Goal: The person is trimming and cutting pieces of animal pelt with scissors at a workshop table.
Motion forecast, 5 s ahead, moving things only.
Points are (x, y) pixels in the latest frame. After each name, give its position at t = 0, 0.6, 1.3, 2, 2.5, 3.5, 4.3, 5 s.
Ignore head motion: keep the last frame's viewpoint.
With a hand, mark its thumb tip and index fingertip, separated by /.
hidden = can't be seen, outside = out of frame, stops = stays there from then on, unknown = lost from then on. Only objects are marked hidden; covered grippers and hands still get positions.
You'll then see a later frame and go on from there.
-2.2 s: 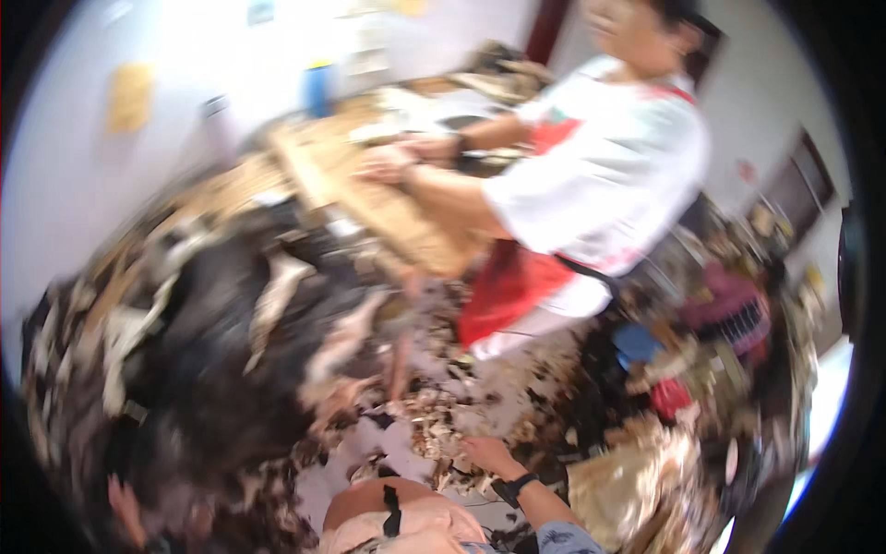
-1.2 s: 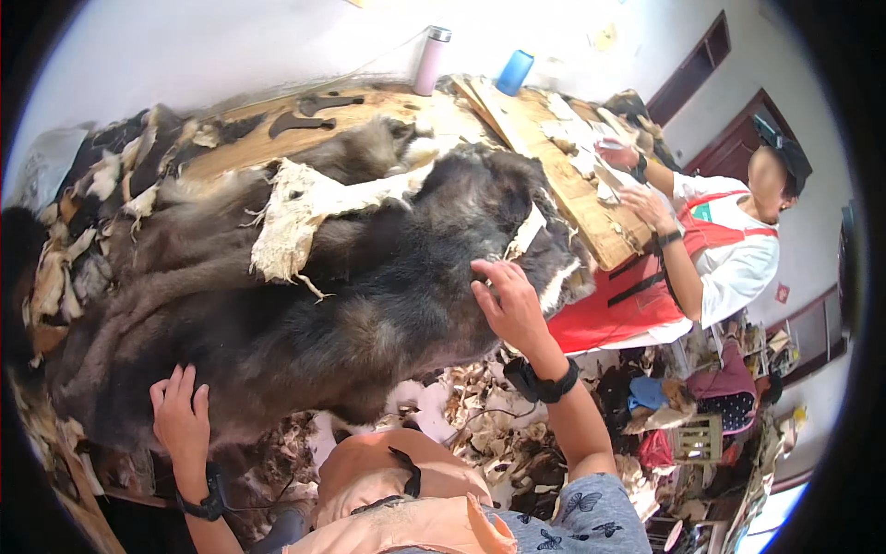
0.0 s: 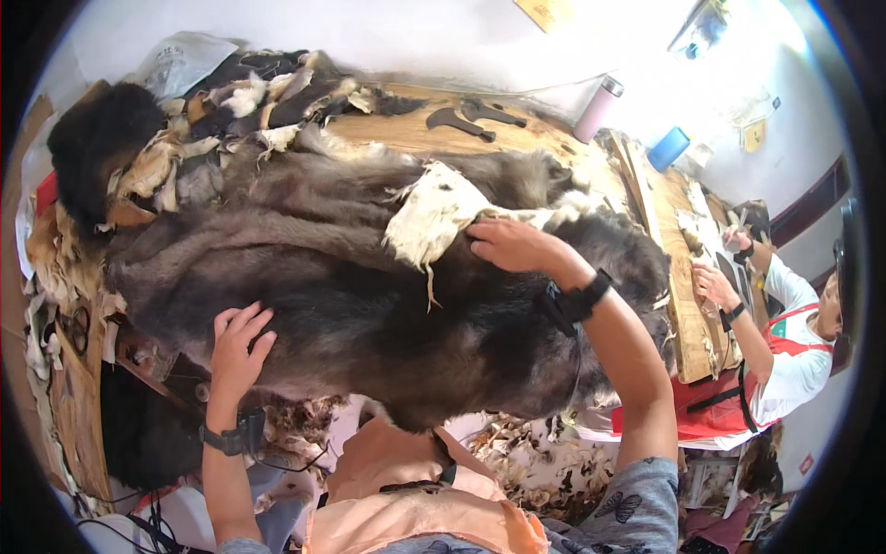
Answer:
dark brown-black fur pelt: (381, 298) (392, 298) (433, 294) (433, 294) (459, 290) (390, 303) (338, 288) (374, 295)
left hand: (270, 339)/(266, 315) (261, 338)/(257, 316) (254, 333)/(251, 310) (244, 330)/(243, 306) (248, 331)/(244, 308) (281, 337)/(276, 309) (180, 321)/(177, 307) (179, 316)/(179, 298)
right hand: (472, 246)/(467, 234) (616, 310)/(603, 295) (607, 350)/(604, 343) (594, 301)/(614, 286) (621, 301)/(621, 300) (667, 297)/(662, 298) (671, 281)/(669, 284) (699, 275)/(695, 264)

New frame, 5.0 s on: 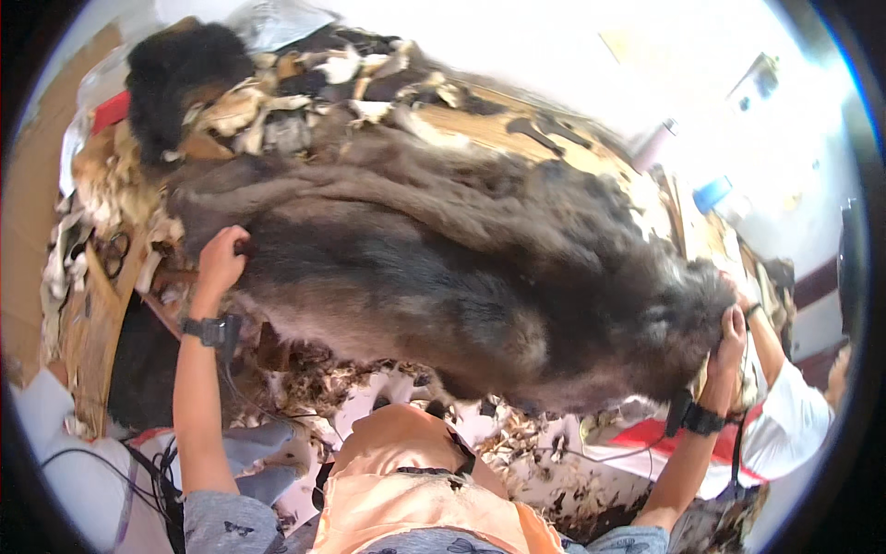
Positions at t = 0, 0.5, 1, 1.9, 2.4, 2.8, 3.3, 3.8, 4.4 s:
dark brown-black fur pelt: (450, 270) (457, 277) (443, 290) (462, 298) (465, 293) (462, 296) (441, 311) (420, 410) (481, 183)
left hand: (236, 257)/(241, 239) (229, 253)/(231, 239) (166, 235)/(168, 217) (165, 256)/(170, 236) (163, 248)/(166, 229) (157, 235)/(161, 218) (117, 226)/(118, 208) (81, 226)/(83, 203) (112, 62)/(118, 52)
right hand: (725, 308)/(723, 299) (725, 322)/(721, 322) (676, 351)/(675, 351) (660, 371)/(654, 370) (634, 364)/(644, 381) (656, 365)/(653, 379) (716, 379)/(711, 373) (765, 459)/(761, 448) (806, 305)/(795, 295)

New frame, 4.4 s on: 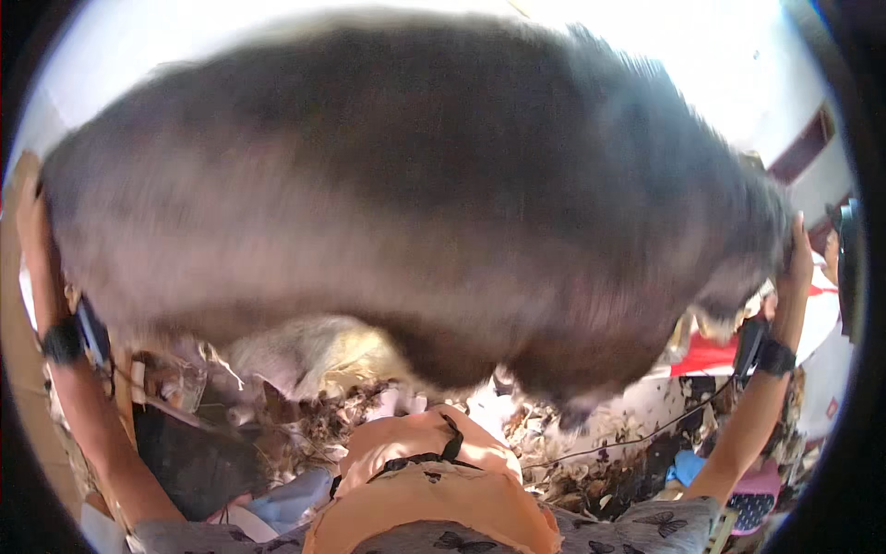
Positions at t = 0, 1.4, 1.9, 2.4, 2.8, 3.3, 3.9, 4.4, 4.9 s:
dark brown-black fur pelt: (415, 194) (379, 116) stops
grey-brown fur pelt with dark stripe: (305, 353) (305, 353) (305, 353) (448, 262) (491, 258) (483, 266) (462, 273) (451, 281) (448, 281)
left hand: (26, 209)/(29, 194) (234, 308)/(234, 296) (277, 358)/(274, 332) (270, 351)/(269, 332) (264, 352)/(264, 335) (259, 353)/(260, 341) (255, 339)/(254, 330) (237, 338)/(238, 328) (267, 360)/(263, 356)
right hand: (793, 214)/(779, 206) (634, 300)/(633, 280) (613, 326)/(624, 298) (611, 302)/(611, 273) (690, 272)/(679, 263) (686, 299)/(669, 292) (686, 285)/(681, 284) (675, 307)/(669, 302) (668, 318)/(670, 320)

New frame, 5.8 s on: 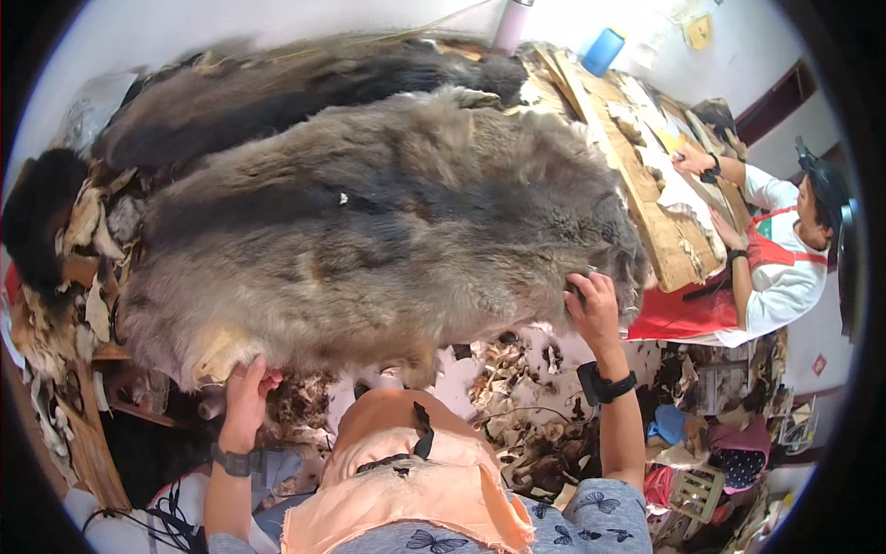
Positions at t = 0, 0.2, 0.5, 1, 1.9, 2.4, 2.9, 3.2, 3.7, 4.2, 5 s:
grey-brown fur pelt with dark stripe: (381, 235) (385, 235) (405, 238) (361, 235) (298, 250) (335, 227) (322, 234) (272, 259) (272, 259) (322, 251) (326, 259)
large black-handled scissors: (118, 311) (118, 311) (118, 311) (118, 311) (118, 311) (124, 290) (90, 291) (67, 285) (314, 263) (488, 315) (395, 395)
left hand: (256, 359)/(262, 360) (246, 356)/(252, 352) (242, 348)/(247, 349) (258, 356)/(263, 364) (168, 367)/(193, 381) (126, 324)/(129, 341) (95, 334)/(100, 332) (90, 366)/(96, 355) (324, 372)/(319, 351) (260, 371)/(263, 376) (241, 344)/(241, 325)
right hand: (568, 295)/(573, 278) (568, 294)/(571, 276) (571, 290)/(570, 276) (581, 289)/(579, 285) (598, 281)/(594, 274) (595, 281)/(591, 273) (590, 281)/(590, 270) (504, 281)/(503, 258) (318, 328)/(346, 214) (486, 317)/(480, 299) (413, 407)/(406, 387)

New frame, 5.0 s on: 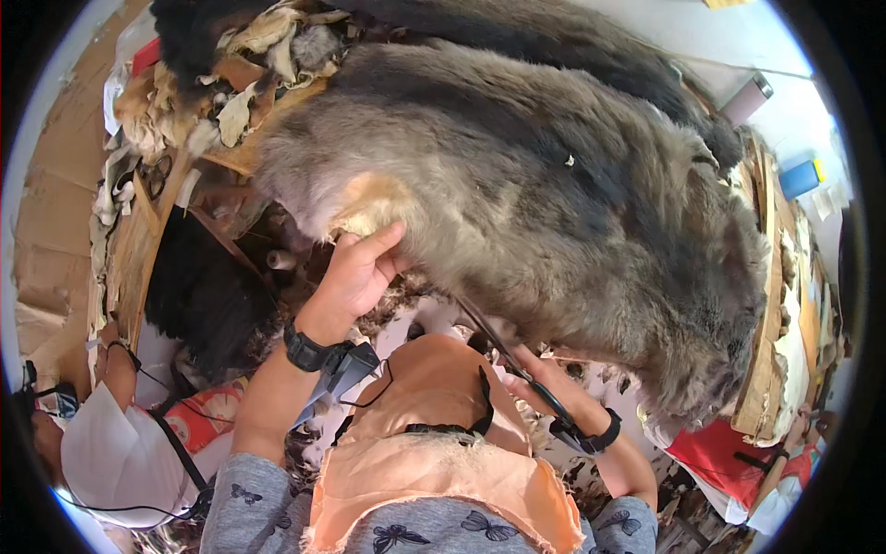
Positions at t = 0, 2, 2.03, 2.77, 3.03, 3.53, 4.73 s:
grey-brown fur pelt with dark stripe: (519, 201) (470, 169) (468, 170) (446, 171) (434, 166) (424, 157) (391, 160)
large black-handled scissors: (515, 363) (503, 268) (499, 262) (508, 174) (490, 166) (484, 164) (420, 187)
left hand: (395, 224)/(403, 207) (416, 273)/(413, 237) (415, 276)/(414, 237) (348, 226)/(368, 235) (336, 224)/(341, 219) (330, 218)/(325, 203) (311, 225)/(309, 185)
right hand: (505, 382)/(507, 359) (483, 282)/(489, 267) (481, 278)/(486, 261) (473, 194)/(497, 170) (463, 186)/(485, 162) (456, 185)/(478, 167) (399, 213)/(423, 184)

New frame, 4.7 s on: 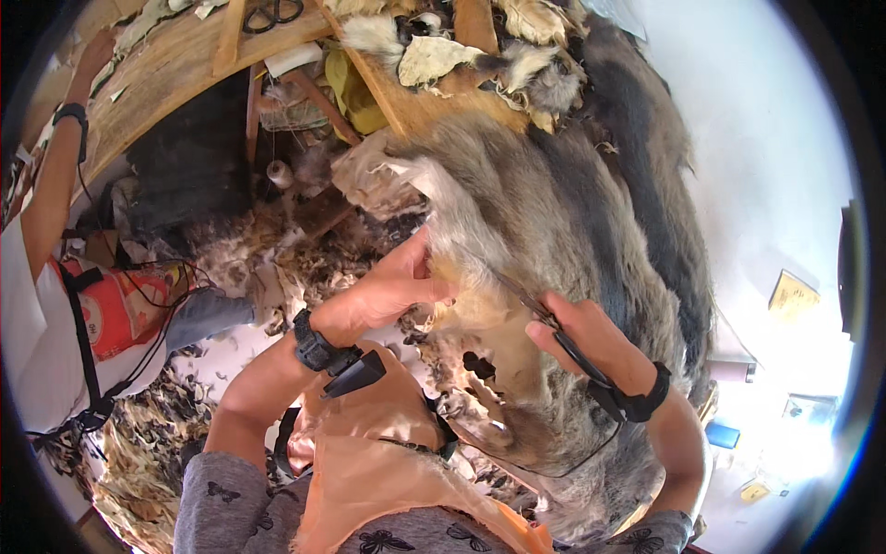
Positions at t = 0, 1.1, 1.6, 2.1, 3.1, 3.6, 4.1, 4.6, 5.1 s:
grey-brown fur pelt with dark stripe: (547, 277) (564, 292) (569, 301) (562, 332) (595, 376) (569, 349) (556, 353) stops
large black-handled scissors: (551, 321) (515, 391) (512, 433) (484, 445) (481, 498) (486, 490) (573, 520) (594, 500) (596, 500)
left hand: (460, 289)/(463, 224) (389, 194)/(382, 192) (360, 175)/(369, 163) (333, 167)/(327, 149) (507, 382)/(527, 381) (484, 381)/(495, 383) (546, 277)/(565, 273) (532, 246)/(561, 238) (529, 258)/(561, 249)
right hand: (530, 336)/(556, 322) (489, 400)/(512, 387) (492, 436)/(508, 418) (468, 439)/(484, 424) (470, 493)/(485, 491) (476, 490)/(491, 481) (564, 523)/(581, 521) (586, 514)/(604, 502) (590, 515)/(604, 503)

